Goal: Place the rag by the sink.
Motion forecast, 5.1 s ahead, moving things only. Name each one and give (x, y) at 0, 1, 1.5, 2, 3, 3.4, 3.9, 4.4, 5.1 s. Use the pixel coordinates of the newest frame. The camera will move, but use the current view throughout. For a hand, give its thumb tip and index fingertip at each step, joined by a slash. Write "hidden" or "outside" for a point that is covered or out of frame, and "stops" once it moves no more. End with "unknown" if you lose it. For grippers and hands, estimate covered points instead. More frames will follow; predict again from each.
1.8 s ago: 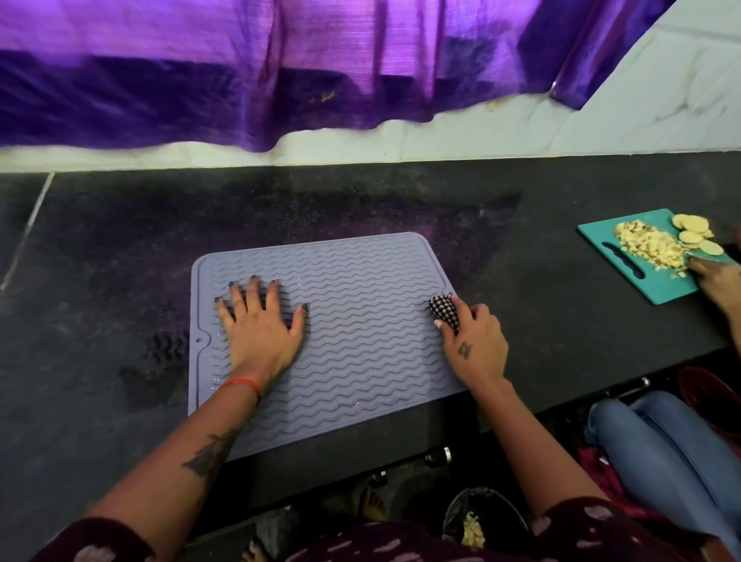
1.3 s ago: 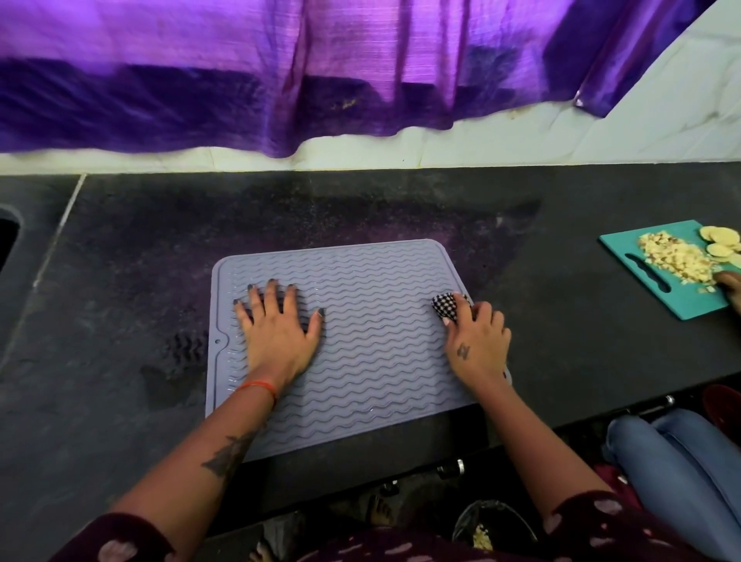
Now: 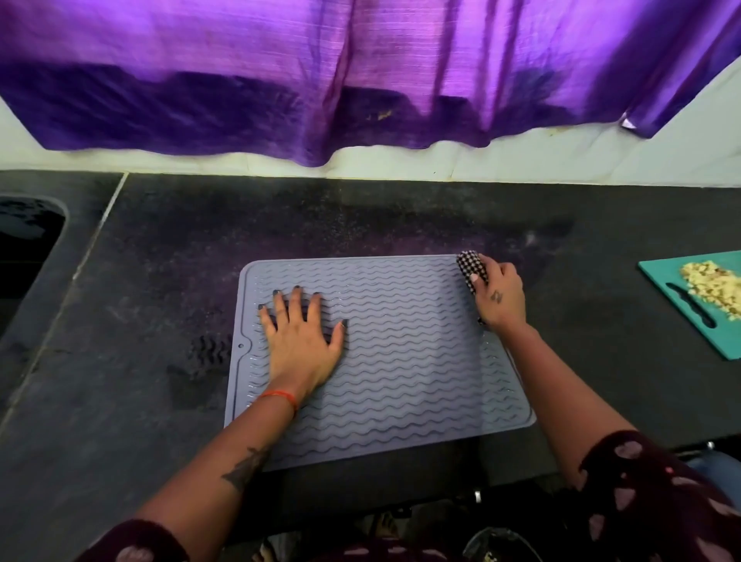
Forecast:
black and white checkered rag: (472, 269) (447, 260) (412, 264) (398, 274) (317, 275) (291, 278) (291, 272) (263, 269) (256, 304)
left hand: (342, 318)/(315, 289) (343, 318)/(317, 286) (342, 318)/(318, 286) (313, 331)/(299, 298) (243, 346)/(244, 330) (242, 346)/(243, 329) (243, 347)/(244, 329) (242, 345)/(243, 328) (229, 345)/(227, 315)
right hand: (475, 276)/(481, 256) (450, 271)/(453, 248) (410, 277)/(417, 251) (389, 291)/(401, 263) (307, 289)/(320, 258) (282, 294)/(289, 259) (282, 287)/(288, 251) (264, 278)/(263, 244) (275, 315)/(246, 294)

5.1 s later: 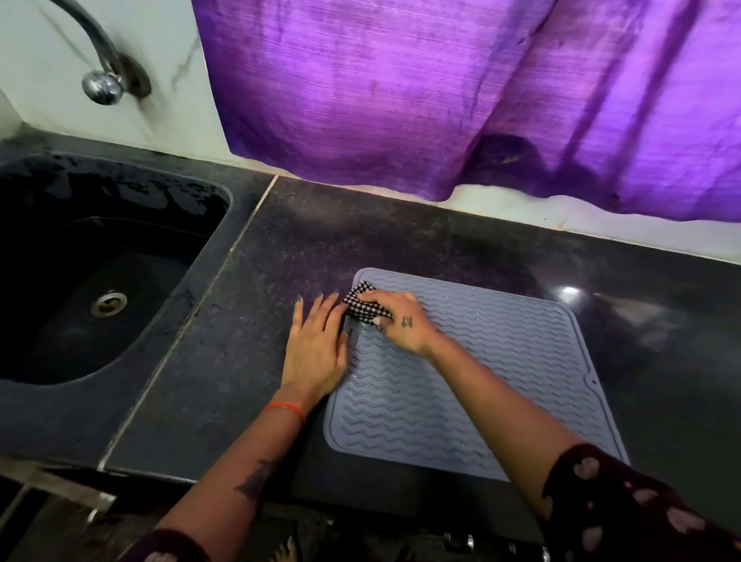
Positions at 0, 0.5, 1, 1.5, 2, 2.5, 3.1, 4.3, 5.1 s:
black and white checkered rag: (366, 305) (362, 340) (358, 374) (353, 419) (391, 445) (434, 417) (433, 362) (446, 285) (479, 316)
left hand: (342, 334)/(342, 308) (342, 322)/(338, 305) (338, 320)/(333, 305) (352, 334)/(339, 317) (381, 337)/(364, 309) (404, 337)/(390, 304) (403, 334)/(393, 305) stops
right hand: (380, 318)/(360, 294) (381, 355)/(360, 331) (377, 395)/(352, 370) (380, 426)/(351, 410) (417, 456)/(390, 443) (466, 438)/(437, 413) (460, 370)/(435, 350) (474, 300)/(443, 276) (504, 338)/(484, 303)

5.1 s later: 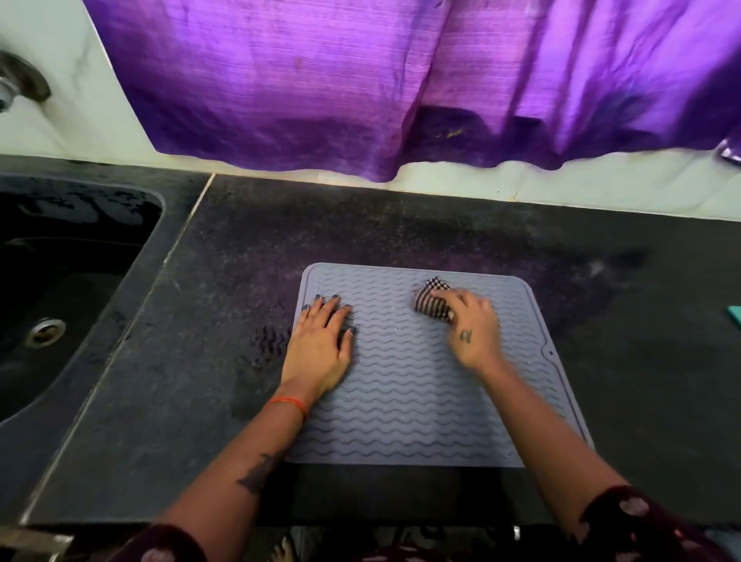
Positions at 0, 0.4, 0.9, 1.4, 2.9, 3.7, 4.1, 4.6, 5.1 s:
black and white checkered rag: (434, 300) (433, 328) (431, 351) (446, 406) (493, 353) (466, 301) (464, 285) (487, 281) (522, 302)
left hand: (349, 329)/(345, 302) (349, 328)/(345, 301) (350, 331)/(345, 304) (350, 330)/(344, 304) (405, 331)/(392, 300) stops
right hand: (460, 320)/(437, 286) (462, 349)/(435, 317) (452, 368)/(439, 332) (470, 424)/(441, 391) (525, 375)/(496, 345) (496, 322)/(466, 291) (490, 307)/(464, 272) (509, 296)/(494, 267) (534, 320)/(535, 290)

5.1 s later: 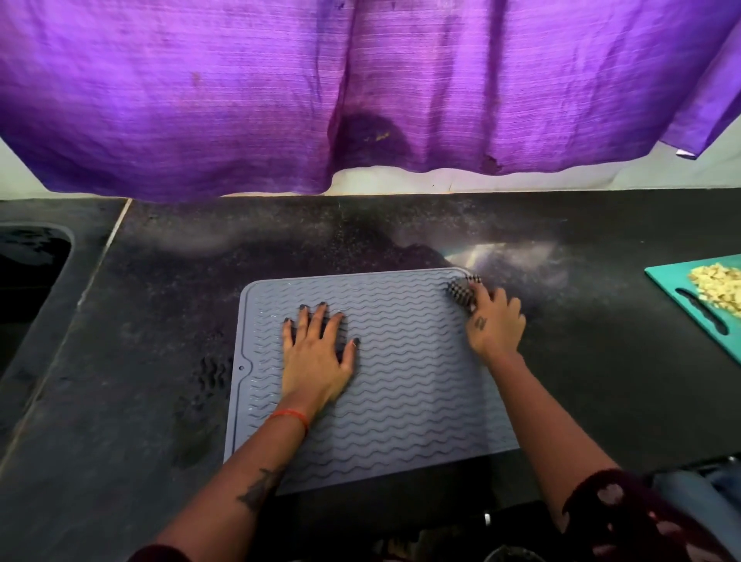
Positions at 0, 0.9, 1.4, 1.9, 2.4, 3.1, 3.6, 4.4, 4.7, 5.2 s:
black and white checkered rag: (465, 292) (473, 330) (491, 371) (470, 381) (418, 387) (360, 395) (302, 411) (227, 481) (233, 448) (312, 354)
left hand: (354, 337)/(338, 308) (354, 340)/(338, 311) (352, 342)/(337, 313) (348, 346)/(334, 318) (344, 346)/(334, 320) (225, 357)/(212, 332) (219, 360)/(204, 335) (215, 359)/(202, 337) (215, 358)/(202, 337) (230, 356)/(206, 333)
right hand: (478, 308)/(476, 278) (485, 352)/(480, 324) (502, 401)/(502, 368) (473, 415)/(478, 379) (415, 424)/(424, 381) (349, 419)/(358, 376) (293, 428)/(295, 385) (250, 489)/(206, 477) (249, 446)/(217, 432) (304, 355)/(300, 342)

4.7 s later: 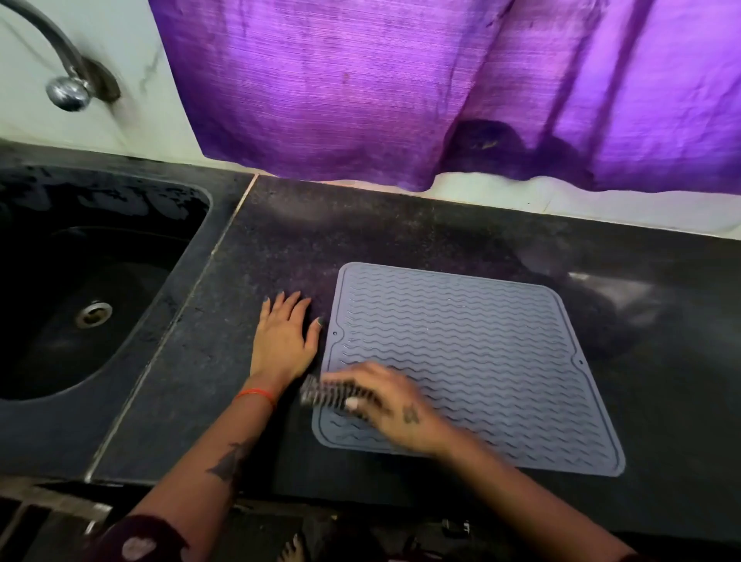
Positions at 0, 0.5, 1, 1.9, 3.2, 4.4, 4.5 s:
black and white checkered rag: (332, 394) (403, 333) (370, 276) (415, 272) (369, 290) (549, 319) (498, 322)
right hand: (345, 396)/(321, 377) (396, 332)/(392, 320) (365, 264)/(364, 259) (416, 286)/(415, 261) (374, 311)/(361, 279) (563, 310)/(559, 303) (500, 298)/(483, 300)

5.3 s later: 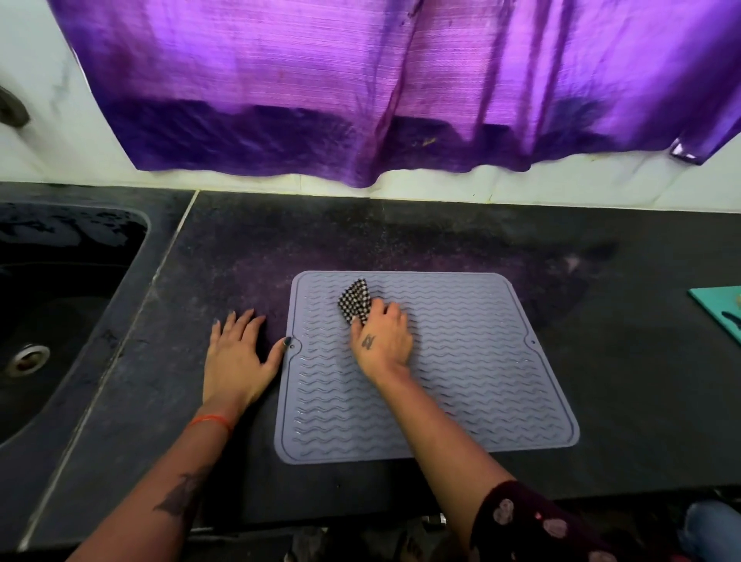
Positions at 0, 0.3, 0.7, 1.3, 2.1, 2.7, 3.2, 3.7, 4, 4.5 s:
black and white checkered rag: (357, 302) (429, 303) (515, 309) (333, 368) (487, 355) (434, 359) (317, 414) (502, 390) (553, 385) (513, 332)
right hand: (357, 315)/(376, 304) (425, 314)/(447, 310) (512, 324)/(533, 324) (330, 353)/(351, 339) (494, 356)/(504, 331) (439, 350)/(453, 322) (328, 408)/(325, 374) (517, 397)/(512, 360) (568, 391)/(568, 362) (515, 345)/(490, 325)

